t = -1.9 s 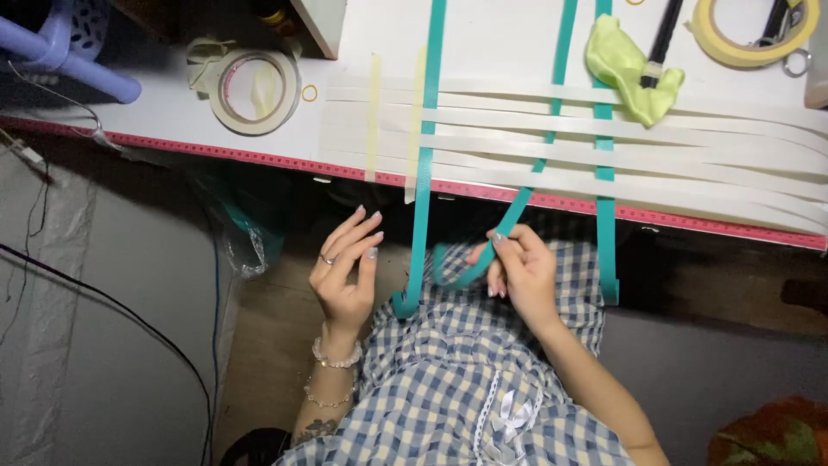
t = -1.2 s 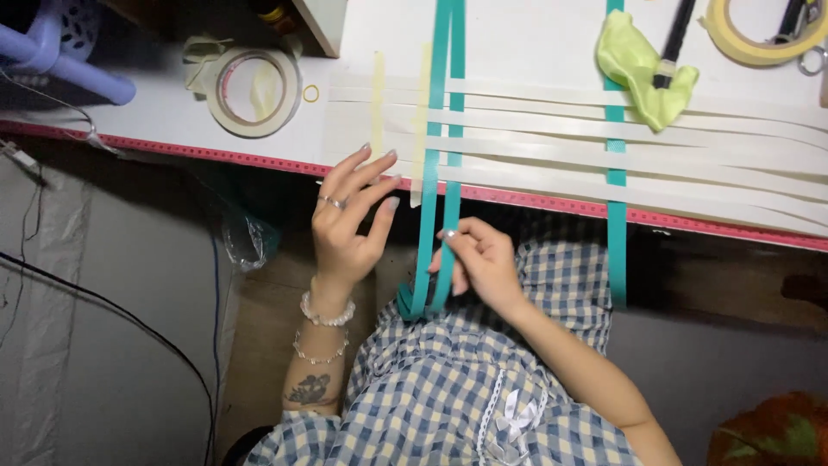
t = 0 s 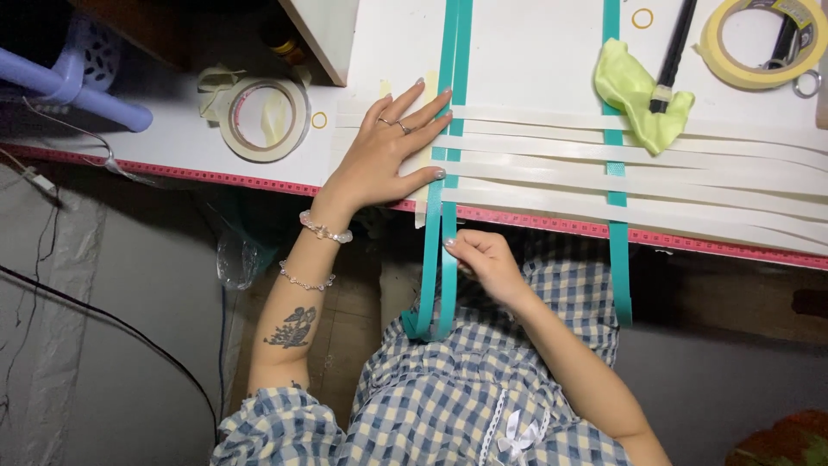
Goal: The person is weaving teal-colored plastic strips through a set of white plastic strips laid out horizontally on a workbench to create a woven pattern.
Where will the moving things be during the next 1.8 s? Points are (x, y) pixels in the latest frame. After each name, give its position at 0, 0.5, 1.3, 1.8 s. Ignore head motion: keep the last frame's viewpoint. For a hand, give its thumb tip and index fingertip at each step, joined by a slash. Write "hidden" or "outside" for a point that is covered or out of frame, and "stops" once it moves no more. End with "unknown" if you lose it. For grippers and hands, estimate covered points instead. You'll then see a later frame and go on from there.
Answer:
teal plastic strip: (454, 155) (449, 157) (468, 155) (471, 147)
left hand: (444, 173)/(457, 115) (452, 173)/(460, 121) outside outside
right hand: (448, 241)/(467, 268) (437, 243)/(443, 261) (441, 257)/(456, 283) (439, 249)/(452, 276)

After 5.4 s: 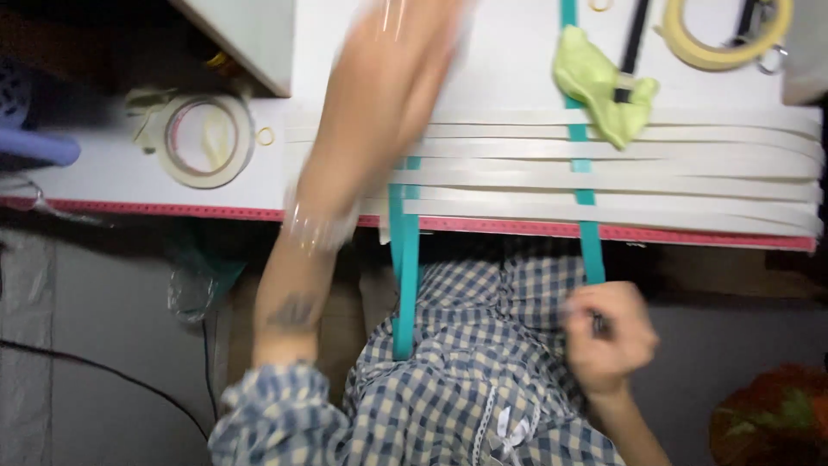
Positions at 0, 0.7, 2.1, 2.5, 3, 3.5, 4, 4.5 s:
teal plastic strip: (581, 166) (477, 176) (440, 161) (434, 175) (444, 165) (442, 162) (441, 165) (433, 165)
left hand: (449, 103)/(471, 34) (510, 100)/(518, 53) outside (468, 99)/(461, 38) (454, 74)/(456, 18) (450, 69)/(435, 5) (446, 71)/(432, 6) (444, 68)/(437, 1)
right hand: (577, 301)/(571, 305) (475, 289)/(458, 294) (461, 298)/(447, 306) (444, 274)/(427, 279) (452, 259)/(437, 264) (449, 262)/(433, 275) (457, 298)/(453, 304) (445, 294)/(445, 313)

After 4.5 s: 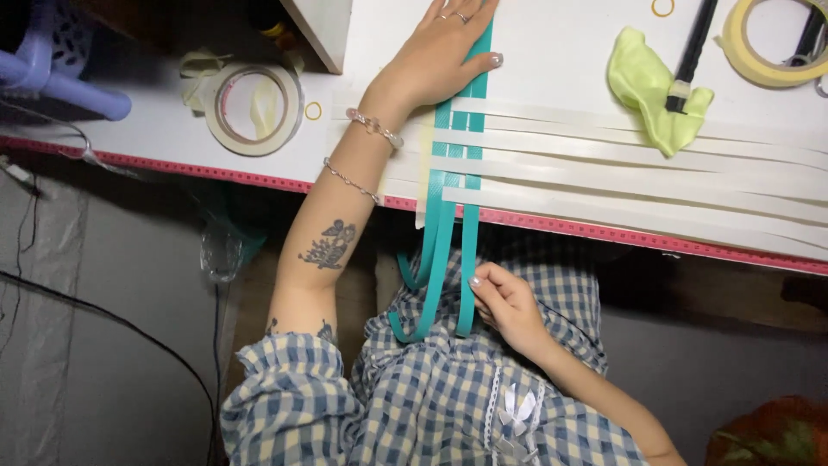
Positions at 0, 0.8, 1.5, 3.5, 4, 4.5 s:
teal plastic strip: (455, 151) (455, 151) (455, 151) (455, 151) (462, 177) (455, 145)
teal plastic strip: (474, 153) (470, 151) (470, 151) hidden hidden (691, 427)
left hand: (499, 57)/outside (493, 53)/outside (496, 55)/outside (411, 223)/(424, 196) (431, 323)/(433, 299) (389, 333)/(384, 333)

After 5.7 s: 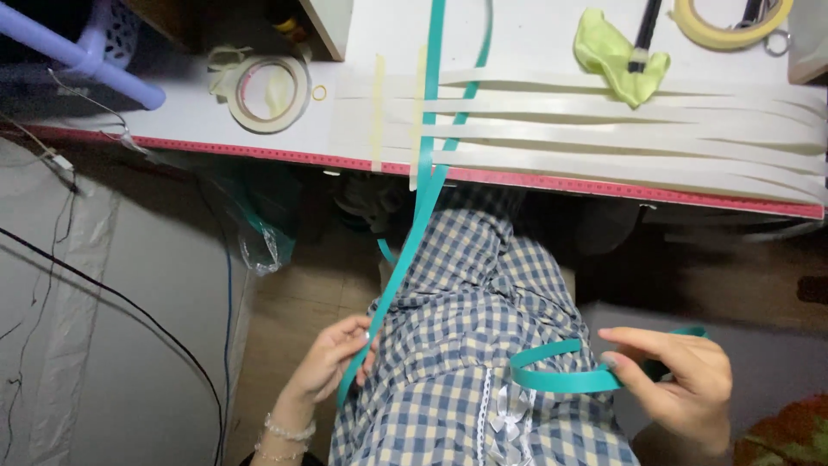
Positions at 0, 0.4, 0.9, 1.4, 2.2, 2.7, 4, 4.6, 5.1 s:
teal plastic strip: (459, 120) (466, 123) (492, 146) (463, 147) (459, 127) (456, 103) (450, 127) stops
teal plastic strip: (589, 381) (536, 352) (523, 356) (486, 353) (521, 345) (528, 322) (509, 310) (508, 298) (511, 305)
left hand: (370, 338)/(381, 337) (408, 331)/(416, 327) (419, 343)/(420, 334) (388, 240)/(384, 236) (473, 31)/outside (468, 69)/outside (460, 57)/(457, 14) (459, 59)/(457, 17) (463, 48)/outside
right hand: (607, 353)/(607, 335) (482, 262)/(468, 244) (449, 229)/(454, 263) (435, 230)/(449, 257) (446, 240)/(473, 257) (435, 243)/(445, 268) (433, 236)/(444, 257) (440, 221)/(444, 241) (440, 223)/(446, 246)

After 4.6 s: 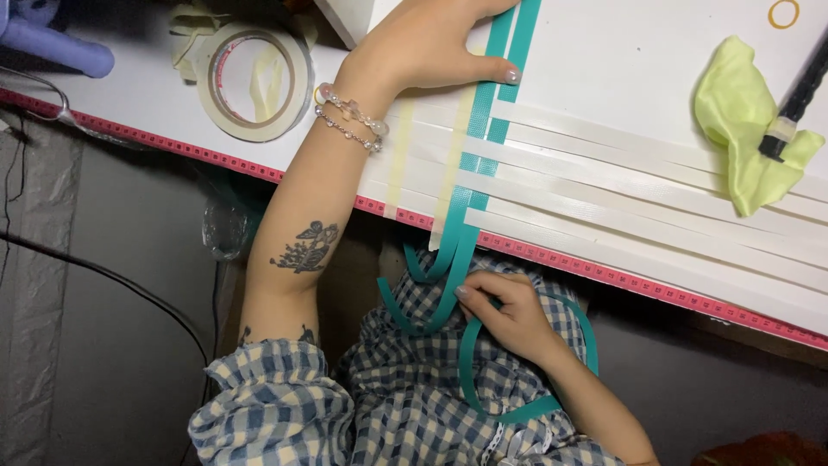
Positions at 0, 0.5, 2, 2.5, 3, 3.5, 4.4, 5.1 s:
teal plastic strip: (528, 412) (530, 420) (539, 432) (538, 429) (538, 425) stops
left hand: (514, 74)/(520, 3) (526, 73)/outside (520, 132)/(547, 4) (529, 122)/outside (525, 110)/(557, 30) (521, 108)/(553, 52) (495, 88)/(517, 21) (501, 96)/(527, 51)
right hand: (457, 290)/(458, 309) (457, 295)/(461, 317) (455, 292)/(479, 320) (454, 288)/(477, 315) (458, 289)/(480, 313) (458, 268)/(460, 294) (462, 265)/(466, 301) (464, 258)/(462, 291)

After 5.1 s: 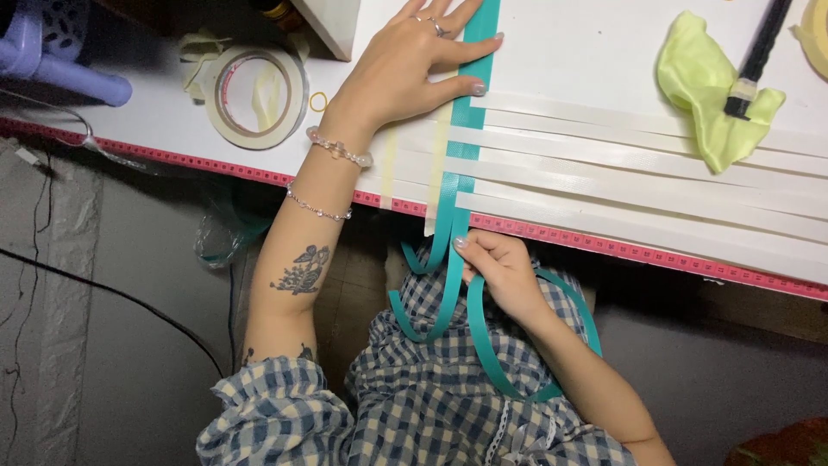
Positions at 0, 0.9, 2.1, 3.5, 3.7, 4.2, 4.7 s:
teal plastic strip: (470, 153) (469, 153) (468, 182) (468, 155) stops
teal plastic strip: (543, 392) (535, 407) (545, 425) (534, 428) (543, 423) (548, 409) (549, 413)
left hand: (480, 86)/(500, 43) (480, 83)/(498, 33) (458, 211)/(485, 138) outside outside outside unknown
right hand: (459, 241)/(460, 273) (460, 237)/(459, 272) (460, 234)/(464, 272) (450, 258)/(459, 297) (452, 258)/(459, 297) (451, 255)/(461, 294) (456, 252)/(466, 290)

